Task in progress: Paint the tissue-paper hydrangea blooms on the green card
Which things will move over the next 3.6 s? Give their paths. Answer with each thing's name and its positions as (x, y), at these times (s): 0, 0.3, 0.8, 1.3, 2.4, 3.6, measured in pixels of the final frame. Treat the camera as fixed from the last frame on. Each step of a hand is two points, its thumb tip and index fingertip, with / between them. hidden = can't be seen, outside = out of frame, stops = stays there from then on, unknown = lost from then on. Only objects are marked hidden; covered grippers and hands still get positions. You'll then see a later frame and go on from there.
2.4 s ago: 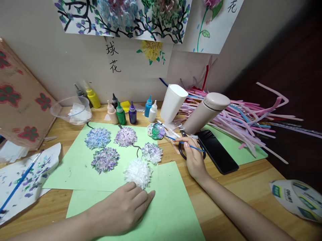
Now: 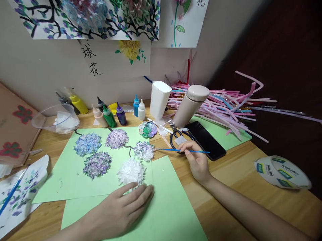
thin blue paintbrush: (183, 151) (182, 149) (183, 148) (184, 147) (184, 141) (173, 135)
left hand: (142, 209)/(153, 196) (145, 207)/(156, 190) stops
right hand: (185, 148)/(182, 152) (185, 148)/(182, 151) (185, 146)/(182, 149) (186, 145)/(183, 148) (184, 141)/(177, 139) (175, 136)/(169, 138)

